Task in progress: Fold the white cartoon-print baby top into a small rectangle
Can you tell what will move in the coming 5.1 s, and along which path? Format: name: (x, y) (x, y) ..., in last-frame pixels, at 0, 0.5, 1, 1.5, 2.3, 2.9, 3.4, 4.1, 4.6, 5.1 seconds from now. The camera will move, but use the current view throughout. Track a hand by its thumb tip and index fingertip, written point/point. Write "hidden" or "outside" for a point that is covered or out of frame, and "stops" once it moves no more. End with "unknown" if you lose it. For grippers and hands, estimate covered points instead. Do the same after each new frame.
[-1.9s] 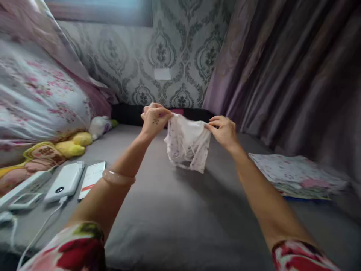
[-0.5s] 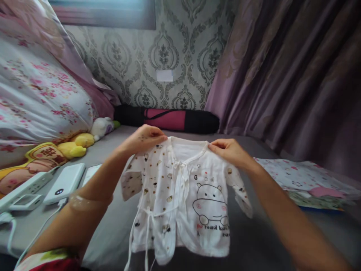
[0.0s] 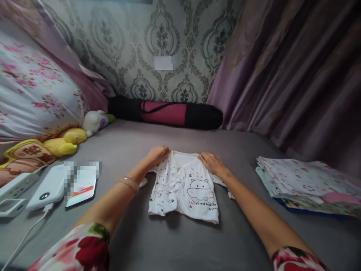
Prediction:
white cartoon-print baby top: (184, 186) (184, 169) (183, 164) (182, 164) (182, 162) (181, 162) (181, 161) (184, 163) stops
left hand: (170, 151)/(167, 155) (172, 142)/(169, 144) (175, 145)/(174, 145) (177, 149)/(175, 143) (203, 165)/(200, 159) (199, 165)/(199, 160) (193, 163)/(193, 158) (194, 161)/(194, 159) (152, 146)/(151, 144) (145, 157)/(145, 155)
right hand: (199, 157)/(201, 160) (196, 146)/(198, 148) (194, 146)/(194, 145) (195, 144)/(195, 140) (232, 160)/(226, 157) (234, 162)/(236, 161) (237, 160)/(237, 159) (207, 153)/(207, 149) (203, 148)/(202, 146) (163, 145)/(161, 141)

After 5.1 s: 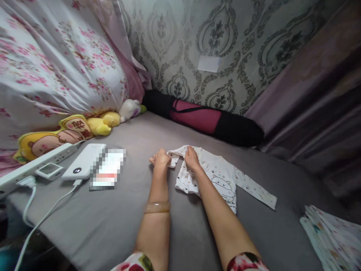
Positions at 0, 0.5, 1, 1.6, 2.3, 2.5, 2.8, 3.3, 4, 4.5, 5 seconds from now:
left hand: (167, 158)/(167, 156) (164, 139)/(169, 136) (155, 143)/(153, 145) (160, 138)/(157, 137) (181, 153)/(183, 149) (176, 151)/(174, 144) (164, 145)/(163, 141) (165, 147)/(164, 148) (199, 179)/(201, 180) (196, 190)/(196, 182) (199, 177)/(201, 178)
right hand: (187, 151)/(186, 146) (186, 151)/(188, 145) (184, 155)/(187, 147) (184, 155)/(190, 148) (184, 155)/(185, 147) (184, 155)/(187, 147) (184, 155)/(186, 147) (208, 147)/(200, 142) (199, 190)/(200, 187) (208, 190)/(206, 189) (219, 181)/(217, 182)

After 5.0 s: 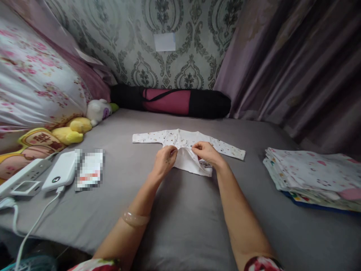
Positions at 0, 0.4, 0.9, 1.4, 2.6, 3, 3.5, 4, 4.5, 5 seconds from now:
left hand: (175, 152)/(178, 152) (185, 159)/(190, 160) (167, 155)/(168, 158) (167, 158)/(159, 163) (161, 165)/(156, 166) (160, 160)/(155, 164) (180, 166)/(190, 164) (176, 165)/(182, 169) (165, 155)/(170, 153) (159, 152)/(159, 155)
right hand: (192, 150)/(191, 151) (188, 150)/(186, 151) (184, 160)/(181, 162) (212, 166)/(215, 173) (209, 167)/(206, 162) (200, 167)/(204, 157) (214, 152)/(210, 150) (216, 148)/(213, 144) (197, 143)/(197, 141) (182, 141)/(182, 141)

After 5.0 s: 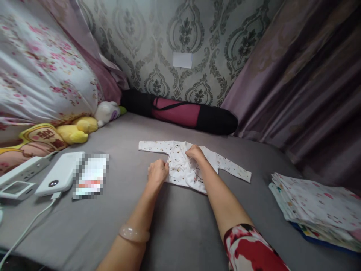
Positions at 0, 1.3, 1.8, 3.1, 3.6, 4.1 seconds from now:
left hand: (166, 164)/(165, 167) (169, 174)/(169, 163) (165, 171)/(164, 172) (169, 166)/(172, 163) (186, 163)/(187, 166) (194, 162)/(191, 159)
right hand: (189, 155)/(188, 154) (177, 151)/(182, 144) (185, 148)/(187, 146) (193, 141)/(191, 137) (199, 153)/(194, 151) (200, 153)/(196, 152)

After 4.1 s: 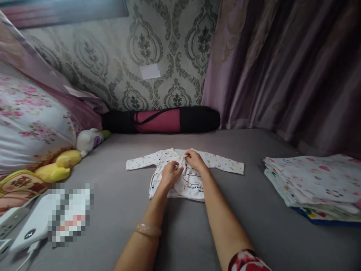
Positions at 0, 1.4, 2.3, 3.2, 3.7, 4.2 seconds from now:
left hand: (181, 168)/(179, 165) (173, 173)/(175, 163) (175, 175)/(170, 163) (177, 187)/(179, 167) (175, 187)/(178, 168) (167, 176)/(168, 162)
right hand: (187, 157)/(183, 156) (180, 161)/(178, 157) (166, 154)/(166, 150) (185, 158)/(190, 151) (184, 166)/(187, 157) (185, 215)/(183, 193)

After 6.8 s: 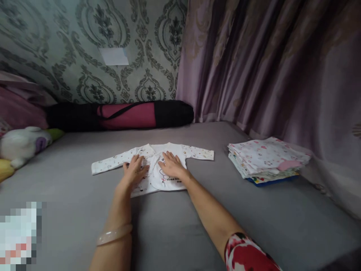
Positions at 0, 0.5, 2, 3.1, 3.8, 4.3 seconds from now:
left hand: (146, 165)/(146, 157) (150, 165)/(150, 161) (186, 158)/(184, 145) unknown
right hand: (159, 160)/(164, 152) (206, 147)/(209, 145) (204, 134)/(202, 136) (169, 146)/(166, 143) (179, 146)/(177, 142) (176, 155)/(174, 148)

